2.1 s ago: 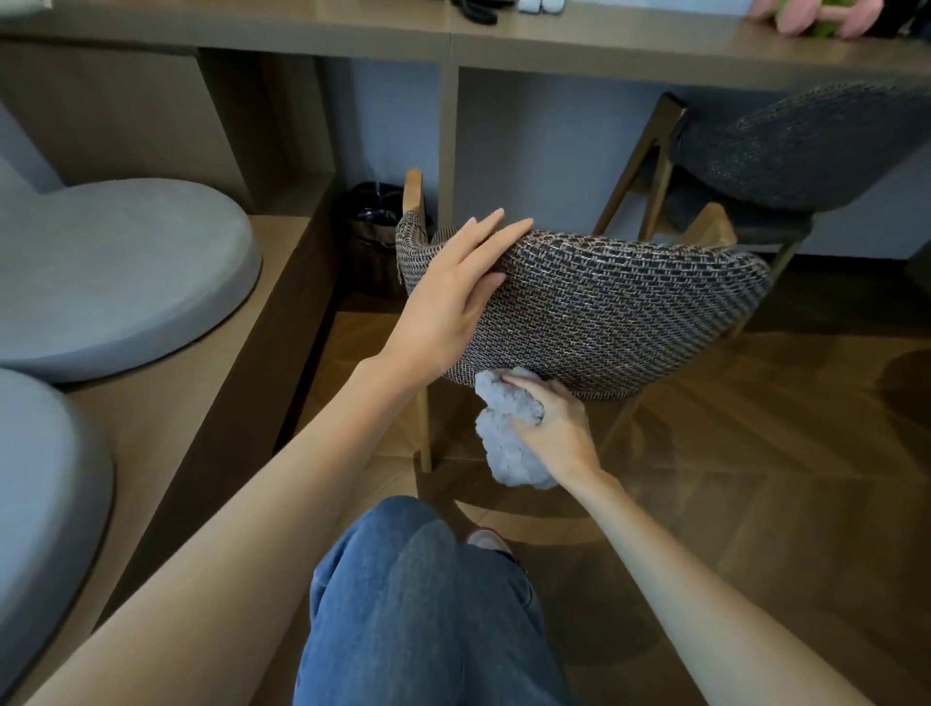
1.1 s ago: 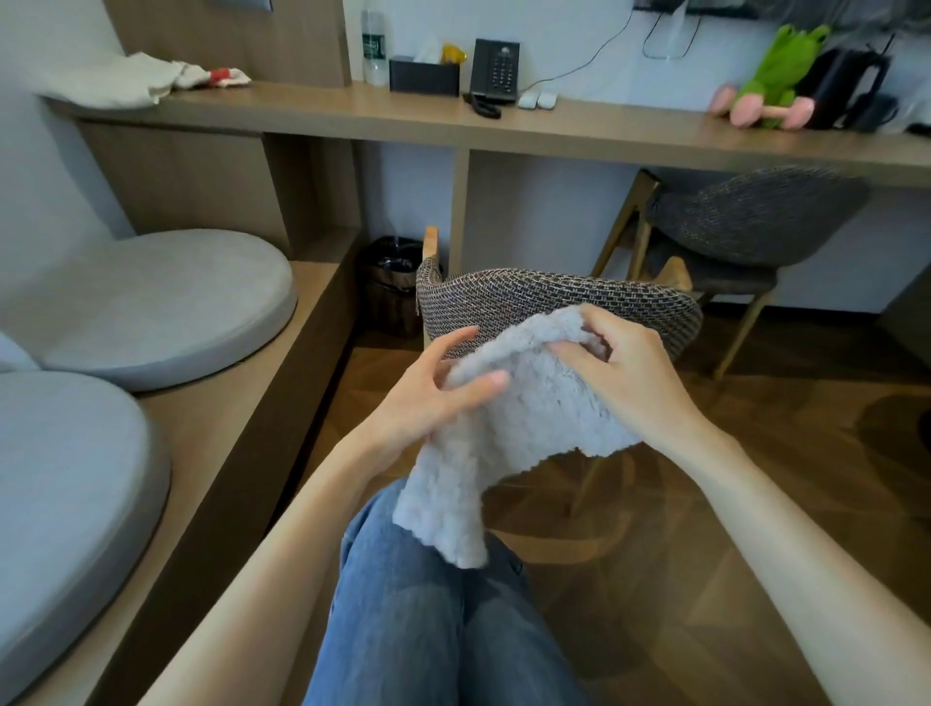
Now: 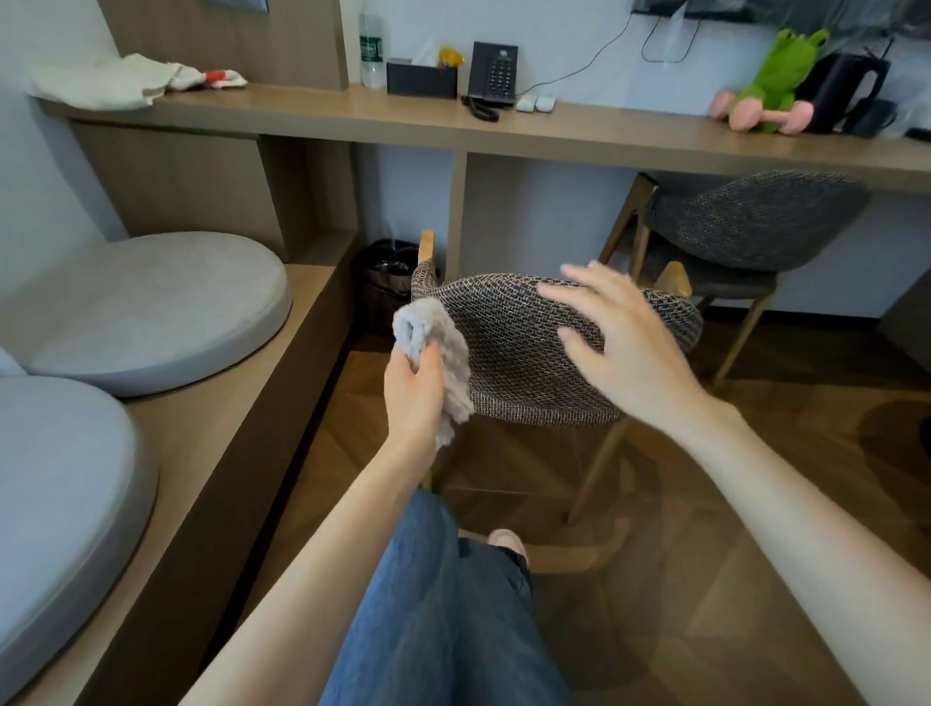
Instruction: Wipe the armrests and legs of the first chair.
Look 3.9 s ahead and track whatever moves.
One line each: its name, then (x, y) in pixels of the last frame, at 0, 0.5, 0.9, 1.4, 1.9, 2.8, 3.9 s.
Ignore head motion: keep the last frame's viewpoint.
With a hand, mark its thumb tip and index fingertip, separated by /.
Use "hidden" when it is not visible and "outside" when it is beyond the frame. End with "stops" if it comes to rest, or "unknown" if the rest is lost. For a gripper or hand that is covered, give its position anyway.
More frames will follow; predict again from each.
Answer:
light grey cleaning cloth: (439, 357) (501, 298) (502, 303) (518, 391) (530, 348) (538, 427) (509, 408)
woven chair with wooden armrests: (545, 346) (570, 333) (570, 338) (569, 329) (576, 329) (572, 329) (567, 330)
left hand: (427, 338)/(434, 339) (524, 288)/(498, 262) (525, 304)/(506, 299) (520, 400)/(518, 392) (543, 324)/(501, 300) (521, 402)/(514, 408) (502, 385)/(484, 382)
right hand: (562, 328)/(542, 284) (581, 262)/(581, 293) (583, 261)/(586, 300) (587, 264)/(591, 305) stops

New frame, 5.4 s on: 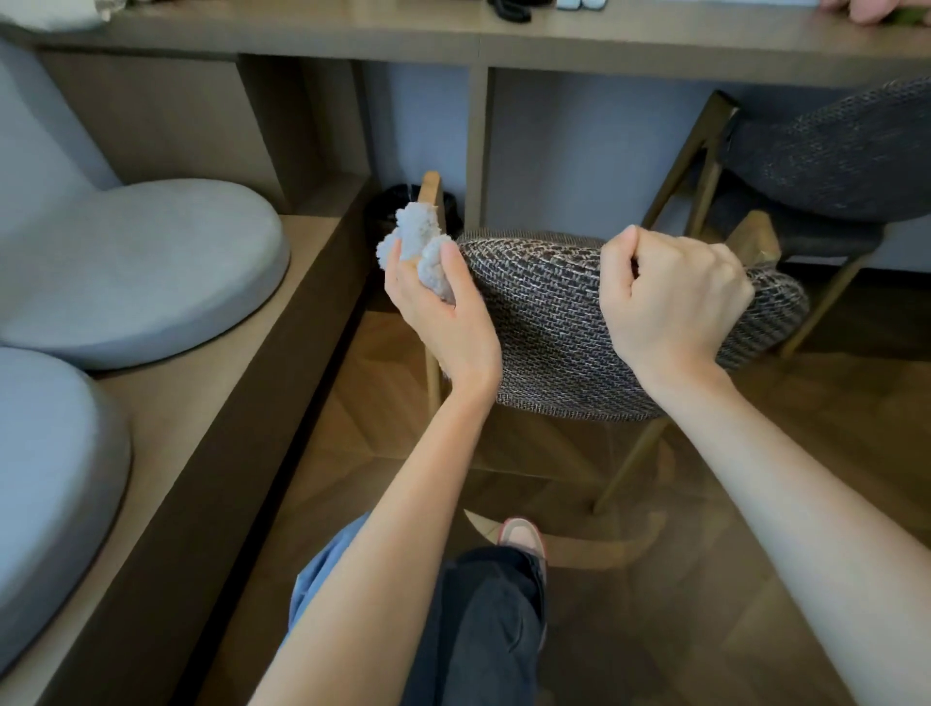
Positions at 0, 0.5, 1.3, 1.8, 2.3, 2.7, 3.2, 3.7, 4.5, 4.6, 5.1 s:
light grey cleaning cloth: (417, 245) (409, 300) (411, 248) (429, 331) (474, 312) (482, 372) (531, 361) (589, 446) (580, 535) (586, 536) (674, 455)
woven chair with wooden armrests: (582, 323) (581, 326) (583, 326) (582, 327) (580, 328) (574, 327) (573, 322) (572, 325) (561, 340) stops
left hand: (450, 245)/(422, 225) (417, 299)/(424, 305) (401, 252)/(414, 270) (408, 292)/(425, 302) (483, 303)/(498, 313) (505, 369)/(497, 373) (592, 381)/(568, 364) (574, 423)/(554, 426) (589, 478)/(564, 468) (596, 476)/(567, 474) (557, 459)/(557, 420)
right hand: (645, 223)/(636, 283) (644, 227)/(634, 274) (644, 222)/(627, 258) (641, 226)/(625, 266) (640, 227)/(632, 276) (638, 230)/(634, 277) (642, 231)/(635, 279) (643, 226)/(634, 272) (575, 535)/(602, 486) (588, 526)/(605, 494) (702, 453)/(705, 439)

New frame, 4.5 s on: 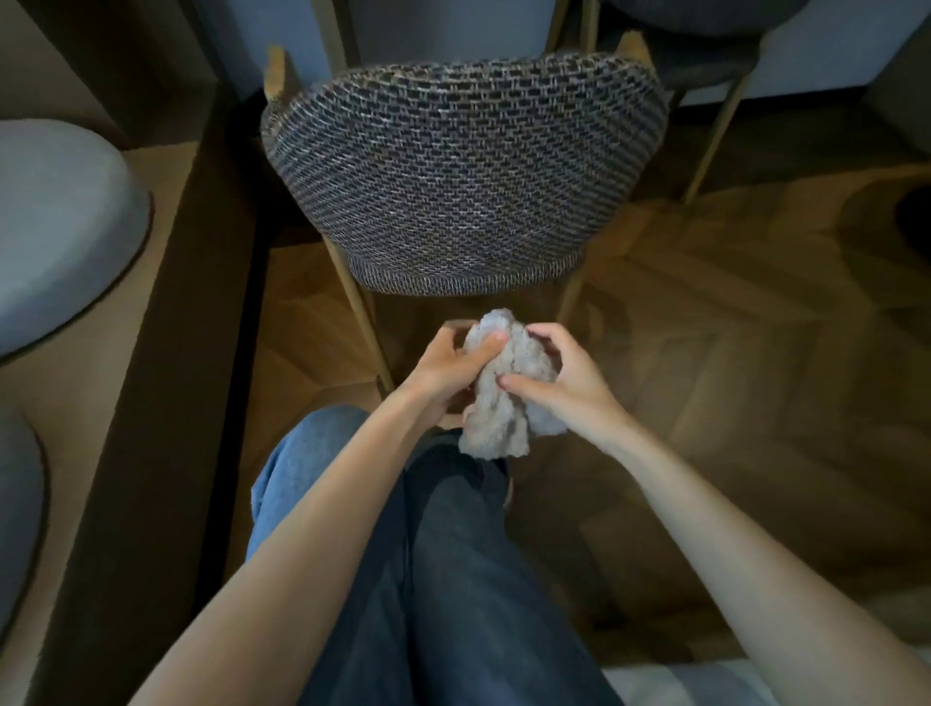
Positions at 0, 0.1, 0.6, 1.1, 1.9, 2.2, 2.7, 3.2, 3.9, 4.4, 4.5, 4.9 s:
light grey cleaning cloth: (505, 381) (513, 383) (589, 301) (554, 288) (366, 290) (374, 285) (436, 319) (375, 337) (396, 214) (419, 154) (426, 167) (382, 245)
woven chair with wooden armrests: (465, 182) (465, 182) (465, 182) (465, 182) (465, 182) (465, 182) (465, 182) (465, 182) (485, 176) (504, 143) (499, 153) (499, 153)
left hand: (502, 327)/(482, 328) (512, 327)/(489, 336) (483, 332)/(477, 297) (453, 334)/(451, 293) (353, 360)/(347, 347) (349, 360)/(342, 351) (378, 337)/(383, 321) (373, 373)/(352, 289) (351, 221)/(367, 193) (378, 158)/(395, 134) (383, 168)/(396, 131) (329, 222)/(358, 225)
right hand: (498, 380)/(516, 333) (513, 373)/(523, 341) (612, 291)/(613, 279) (553, 281)/(567, 266) (364, 310)/(341, 291) (385, 307)/(372, 306) (471, 335)/(450, 322) (411, 369)/(354, 339) (487, 109)/(449, 33) (525, 54)/outside (540, 57)/outside (441, 201)/(438, 128)

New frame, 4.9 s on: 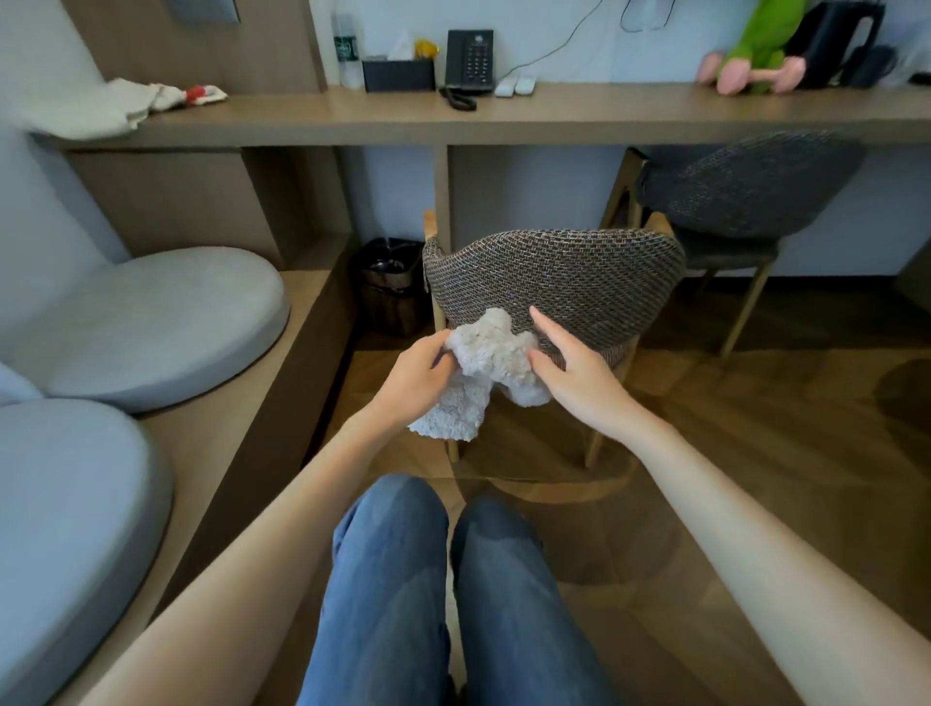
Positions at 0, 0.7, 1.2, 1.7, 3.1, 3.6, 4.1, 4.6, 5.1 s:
light grey cleaning cloth: (482, 368) (443, 425) (396, 357) (394, 357) (434, 341) (438, 389) (445, 435) (446, 447) (442, 366)
left hand: (452, 351)/(467, 354) (416, 420)/(425, 363) (388, 361)/(401, 344) (402, 354)/(392, 346) (430, 328)/(431, 322) (440, 375)/(437, 369) (446, 422)/(442, 416) (446, 435)/(445, 429) (434, 351)/(433, 344)
right hand: (524, 348)/(526, 305) (427, 361)/(444, 337) (404, 339)/(406, 316) (422, 347)/(422, 341) (434, 360)/(439, 334) (447, 395)/(448, 380) (454, 430)/(448, 431) (455, 434)/(450, 439) (445, 362)/(444, 362)

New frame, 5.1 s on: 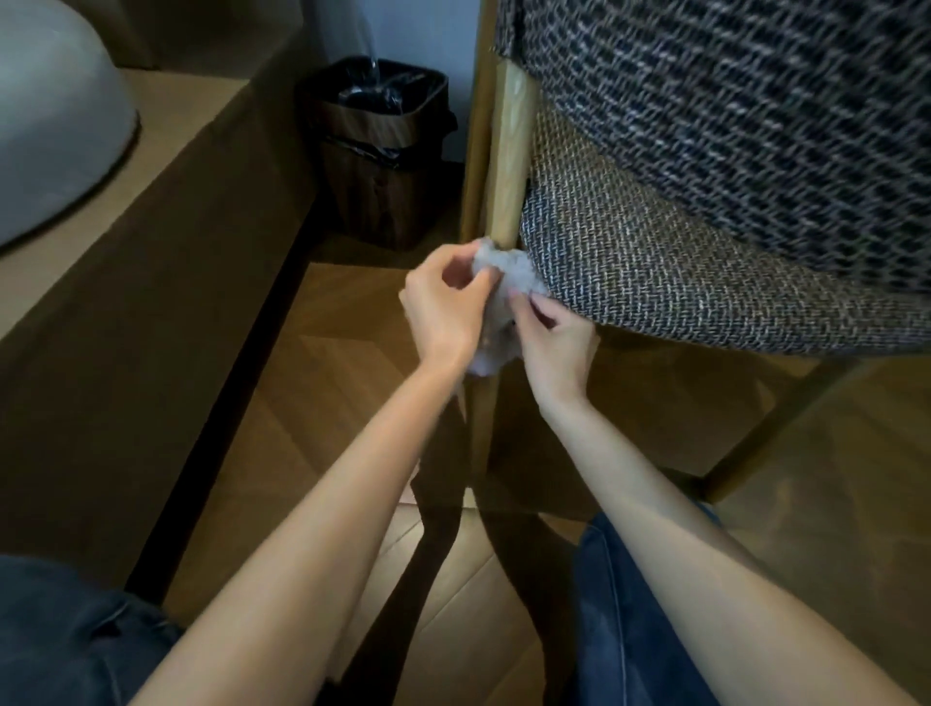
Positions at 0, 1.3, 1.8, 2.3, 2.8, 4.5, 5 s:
light grey cleaning cloth: (500, 306) outside outside outside (903, 345) (731, 484) outside
left hand: (485, 265)/(484, 247) outside (888, 361)/outside (878, 350)/outside (881, 350)/outside (897, 350)/outside (910, 349)/outside
right hand: (511, 297)/(504, 295) outside outside outside (889, 326)/outside (728, 462)/(743, 464) outside

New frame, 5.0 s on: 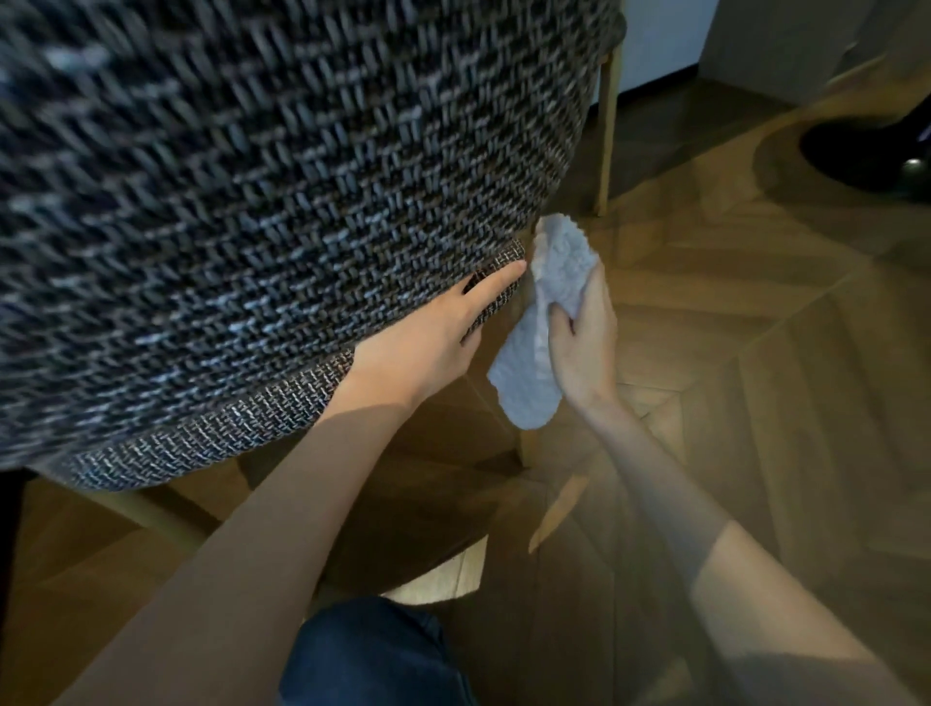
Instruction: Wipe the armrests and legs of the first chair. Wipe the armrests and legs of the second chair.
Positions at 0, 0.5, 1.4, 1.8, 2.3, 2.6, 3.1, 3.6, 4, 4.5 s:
light grey cleaning cloth: (544, 320) (573, 388) hidden hidden hidden hidden hidden outside outside outside
left hand: (482, 313)/(522, 244) (513, 332)/(554, 281) unknown
right hand: (555, 299)/(565, 254) (586, 331)/(599, 298) unknown

